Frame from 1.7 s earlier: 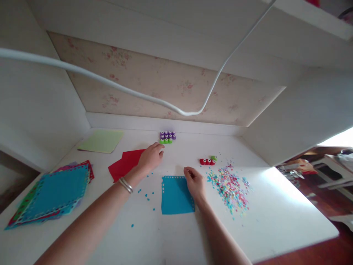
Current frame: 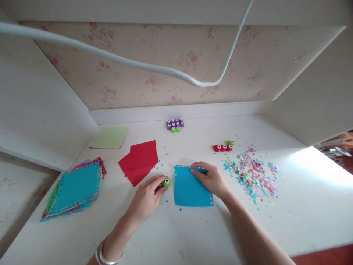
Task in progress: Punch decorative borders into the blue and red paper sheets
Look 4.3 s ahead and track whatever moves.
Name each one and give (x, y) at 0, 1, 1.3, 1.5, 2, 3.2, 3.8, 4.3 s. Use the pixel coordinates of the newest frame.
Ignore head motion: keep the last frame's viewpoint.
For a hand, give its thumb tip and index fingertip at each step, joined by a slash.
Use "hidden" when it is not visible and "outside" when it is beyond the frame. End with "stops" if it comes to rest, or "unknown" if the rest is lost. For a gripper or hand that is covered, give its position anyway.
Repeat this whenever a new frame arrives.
green craft punch: (166, 183) (171, 185) (171, 185) (171, 186) (170, 184) (174, 187) stops
left hand: (165, 186)/(169, 179) (167, 188)/(171, 180) (166, 188)/(171, 180) (167, 189)/(172, 181) (167, 189)/(170, 180) (170, 194)/(174, 186) stops
right hand: (193, 170)/(191, 168) (192, 169)/(191, 167) (193, 170)/(191, 167) (192, 170)/(190, 168) (192, 170)/(190, 168) (188, 190)/(184, 179) stops

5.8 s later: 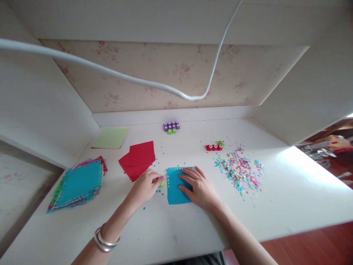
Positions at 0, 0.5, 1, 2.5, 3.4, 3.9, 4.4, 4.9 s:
blue paper sheet with punched border: (182, 185) (182, 185) (182, 185) (182, 185) (185, 184) (190, 179) stops
green craft punch: (162, 183) (168, 185) (211, 144) (215, 143) stops
green craft punch: (174, 132) (174, 132) (174, 132) (174, 132) (164, 173) (171, 178) (172, 179) (172, 182)
left hand: (164, 177)/(164, 182) (165, 188)/(168, 170) (167, 179)/(168, 172) (159, 172)/(162, 174) (164, 176)/(166, 170) (169, 182)/(171, 175) (170, 182)/(171, 175) (172, 187)/(174, 178)
right hand: (181, 187)/(178, 177) (177, 187)/(172, 174) (212, 143)/(212, 143) (174, 133)/(173, 131) (188, 176)/(188, 169) (195, 165)/(197, 164) (195, 165)/(196, 165) (190, 180)/(188, 169)

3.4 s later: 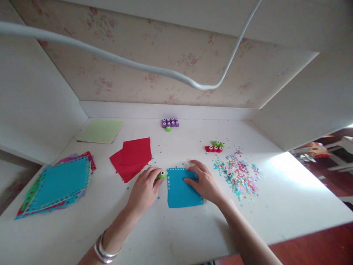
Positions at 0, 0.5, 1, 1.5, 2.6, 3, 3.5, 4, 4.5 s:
blue paper sheet with punched border: (184, 187) (191, 184) (190, 184) (188, 185) (186, 184) (187, 185) stops
green craft punch: (162, 175) (170, 180) (171, 182) (172, 184) (173, 185) (173, 186) (176, 187) (176, 190) (171, 190)
left hand: (162, 178)/(164, 171) (167, 184)/(169, 177) (168, 185)/(170, 178) (170, 191)/(172, 180) (169, 192)/(172, 184) (170, 193)/(173, 184) (176, 184)/(177, 183) (177, 184)/(173, 189) (172, 181)/(171, 187)
right hand: (187, 179)/(188, 170) (197, 167)/(198, 167) (196, 168)/(196, 167) (190, 184)/(189, 171) (187, 190)/(183, 178) (186, 191)/(183, 179) (187, 192)/(184, 179) stops

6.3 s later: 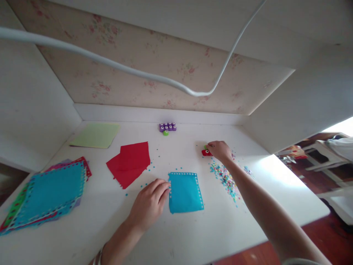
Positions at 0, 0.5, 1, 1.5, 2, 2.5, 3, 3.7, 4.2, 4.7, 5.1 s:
blue paper sheet with punched border: (185, 192) (185, 192) (185, 192) (185, 192) (185, 192) (188, 186) (185, 185) (188, 179) (187, 180) (184, 181) (183, 181)
green craft punch: (165, 133) (165, 133) (166, 133) (162, 157) (164, 181) (164, 183) (165, 183) (167, 185) (170, 188) (170, 191) (170, 192)
left hand: (168, 190)/(173, 187) (168, 191)/(173, 187) (160, 186)/(167, 182) (157, 180)/(162, 177) (166, 187)/(168, 174) (165, 186)/(169, 178) (166, 186)/(169, 178) (165, 189)/(168, 179) (169, 192)/(173, 182) (169, 192)/(172, 184) (168, 193)/(171, 184)
right hand: (207, 145)/(207, 146) (213, 138)/(210, 141) (166, 136)/(164, 129) (165, 160)/(160, 152) (182, 176)/(181, 160) (197, 172)/(195, 173) (192, 182)/(188, 169) (195, 168)/(192, 168) (194, 170)/(192, 167) (186, 189)/(182, 177) (186, 189)/(181, 176)

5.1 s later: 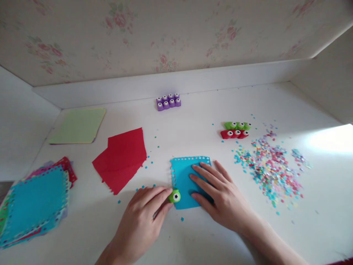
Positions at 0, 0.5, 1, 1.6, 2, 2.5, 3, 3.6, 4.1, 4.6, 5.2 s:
blue paper sheet with punched border: (192, 183) (192, 182) (192, 183) (193, 185) (193, 187) (193, 191) stops
green craft punch: (175, 196) (175, 195) (174, 196) (178, 194) (173, 198) (158, 194) (176, 197) (224, 125) (222, 127) stops
purple craft punch: (178, 103) (178, 103) (178, 103) (178, 103) (178, 103) (178, 103) (178, 103) (178, 103) (178, 103) (178, 103) (169, 141)
left hand: (170, 203)/(174, 191) (169, 204)/(174, 190) (179, 194)/(181, 190) (180, 189)/(186, 189) (176, 192)/(182, 190) (158, 201)/(160, 186) (170, 200)/(168, 178) (163, 201)/(170, 193) (164, 201)/(171, 197) (166, 202)/(172, 200) (155, 195)/(160, 183)
right hand: (196, 195)/(188, 177) (196, 194)/(188, 177) (196, 196)/(189, 179) (195, 199)/(190, 181) (195, 202)/(189, 182) (197, 203)/(190, 185) (179, 206)/(173, 198) (224, 123)/(224, 123) (222, 126)/(223, 125) (182, 114)/(181, 107) (168, 146)/(164, 135)

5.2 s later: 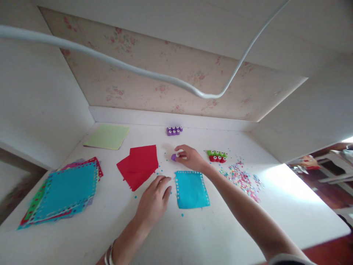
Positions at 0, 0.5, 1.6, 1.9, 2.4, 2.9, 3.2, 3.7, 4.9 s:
blue paper sheet with punched border: (191, 189) (191, 189) (198, 183) (196, 184) (193, 184) (192, 183) (192, 183) (192, 184) (192, 189)
purple craft punch: (175, 157) (171, 187) (175, 190) (177, 192) (178, 196) (178, 196) (178, 196) (178, 193) (163, 188)
left hand: (170, 186)/(173, 180) (173, 191)/(176, 183) (175, 194)/(178, 184) (179, 197)/(182, 186) (178, 197)/(180, 190) (176, 196)/(179, 189) (176, 196)/(178, 189) (185, 188)/(186, 189) (170, 191)/(168, 187)
right hand: (177, 158)/(175, 150) (195, 178)/(197, 164) (206, 172)/(206, 173) (204, 172)/(203, 172) (195, 194)/(192, 182) (195, 194)/(191, 181) (195, 195)/(191, 182) (195, 194)/(192, 183) (196, 199)/(192, 187)

